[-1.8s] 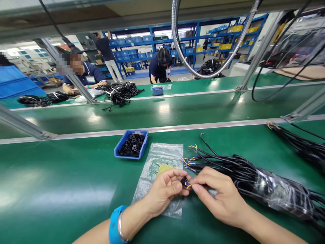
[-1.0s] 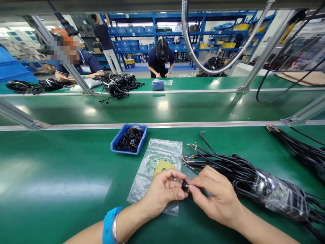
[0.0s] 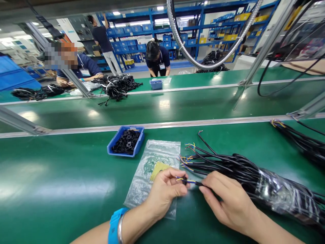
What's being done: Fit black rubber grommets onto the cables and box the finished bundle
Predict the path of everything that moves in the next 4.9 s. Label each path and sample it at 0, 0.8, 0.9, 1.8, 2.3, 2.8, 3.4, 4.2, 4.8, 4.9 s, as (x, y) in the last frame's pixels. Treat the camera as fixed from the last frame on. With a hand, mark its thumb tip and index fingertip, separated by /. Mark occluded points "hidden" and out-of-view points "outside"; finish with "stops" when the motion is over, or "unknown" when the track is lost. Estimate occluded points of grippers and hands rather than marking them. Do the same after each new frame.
black rubber grommet: (185, 181) (195, 186) (196, 187) (199, 182) (201, 193) (201, 187) (205, 188) (210, 210) (214, 229) (214, 229)
black cable with coloured wires: (199, 184) (198, 189) (198, 190) (202, 184) (203, 196) (205, 188) (208, 187) (207, 212) (214, 231) (214, 231)
left hand: (192, 193)/(184, 177) (202, 195)/(196, 179) (203, 196)/(198, 179) (200, 185)/(199, 178) (209, 203)/(203, 186) (206, 193)/(200, 186) (213, 212)/(203, 179) (208, 235)/(212, 217) (134, 147)/(138, 144) (129, 146)/(131, 142)
right hand: (204, 190)/(202, 192) (204, 188)/(204, 194) (204, 188)/(205, 197) (210, 187)/(206, 188) (209, 191)/(209, 201) (208, 191)/(203, 192) (211, 189)/(208, 196) (209, 202)/(213, 210) (192, 188)/(188, 188) (189, 190)/(185, 188)

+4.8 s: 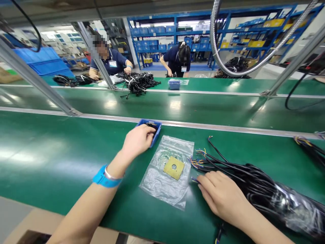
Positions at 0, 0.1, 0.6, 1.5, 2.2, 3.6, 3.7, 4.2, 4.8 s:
black rubber grommet: hidden hidden (178, 170) (200, 178) (202, 180) (227, 190) (227, 190) (227, 181) (228, 190)
black cable with coloured wires: (198, 181) (198, 181) (200, 182) (206, 183) (207, 183) (228, 193) (228, 193) (228, 185) (229, 192)
left hand: (156, 139)/(158, 137) (149, 137)/(151, 134) (179, 171)/(177, 168) (203, 177)/(194, 178) (204, 182)/(201, 175) (232, 201)/(227, 186) (233, 201)/(228, 186) (232, 188)/(225, 183) (239, 205)/(230, 189)
right hand: (206, 184)/(201, 184) (203, 185)/(199, 184) (205, 185)/(200, 183) (212, 185)/(206, 181) (212, 184)/(205, 181) (233, 193)/(231, 197) (233, 193)/(232, 199) (234, 188)/(230, 189) (236, 192)/(239, 204)

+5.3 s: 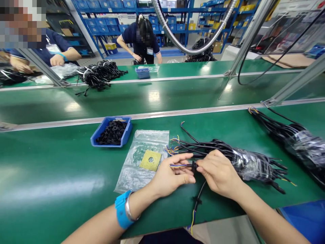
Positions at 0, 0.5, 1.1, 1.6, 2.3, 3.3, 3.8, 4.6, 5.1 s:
plastic-wrapped black cable bundle: (234, 160) (233, 164) (237, 175) (231, 174) stops
black rubber grommet: (193, 167) (191, 190) (185, 186) (183, 188) hidden hidden hidden hidden hidden
black rubber grommet: hidden hidden hidden hidden hidden hidden (155, 160) (160, 171) (159, 172)
black cable with coloured wires: (197, 167) (197, 187) (190, 186) (172, 191) stops
black cable with coloured wires: hidden hidden hidden (190, 159) (168, 167) (171, 170) (173, 168) (166, 172) (164, 172)
left hand: (197, 180)/(193, 158) (189, 185)/(195, 178) (186, 207)/(191, 179) (179, 213)/(184, 180) (158, 173)/(165, 173) (110, 129)/(117, 126) (149, 164)/(151, 164) (160, 170)/(152, 172) (157, 176)/(163, 166)
right hand: (200, 167)/(196, 169) (231, 182)/(230, 149) (197, 161)/(197, 163) (184, 161)/(189, 159) (172, 174)/(170, 170) (176, 174)/(171, 168) (178, 174)/(171, 166) (170, 174)/(162, 175) (170, 173)/(161, 169)

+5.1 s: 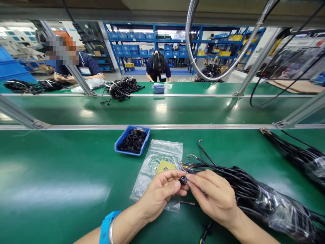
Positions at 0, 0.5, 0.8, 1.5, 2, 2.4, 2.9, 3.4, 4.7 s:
black rubber grommet: (183, 180) (182, 182) (183, 185) (185, 183) (184, 183) (185, 185) (184, 182) (185, 182) (200, 187)
black cable with coloured wires: (189, 180) (187, 182) (189, 185) (189, 184) (189, 184) (190, 186) (189, 183) (196, 184) (205, 190)
left hand: (183, 184)/(185, 175) (181, 186)/(182, 178) (183, 192)/(183, 181) (187, 189)/(184, 179) (184, 185)/(184, 179) (186, 190)/(185, 181) (184, 188)/(182, 179) (186, 188)/(184, 177) (202, 191)/(199, 181)
right hand: (193, 182)/(187, 177) (192, 184)/(187, 180) (192, 188)/(188, 184) (191, 188)/(188, 184) (196, 184)/(189, 182) (193, 186)/(190, 186) (193, 187)/(187, 179) (197, 187)/(191, 185) (210, 195)/(207, 189)

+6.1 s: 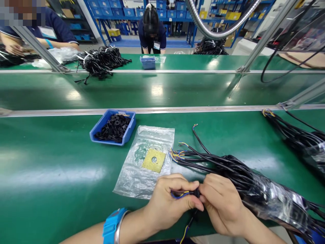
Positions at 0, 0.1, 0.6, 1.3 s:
black rubber grommet: (197, 193) (196, 190) (200, 190) (193, 187)
black cable with coloured wires: (199, 194) (199, 191) (202, 191) (196, 188)
left hand: (206, 203)/(202, 195) (205, 198)/(200, 190) (208, 200)/(202, 185) (191, 206)/(194, 191)
right hand: (203, 193)/(206, 206) (202, 190)/(202, 201) (206, 187)/(204, 198) (202, 189)/(195, 189)

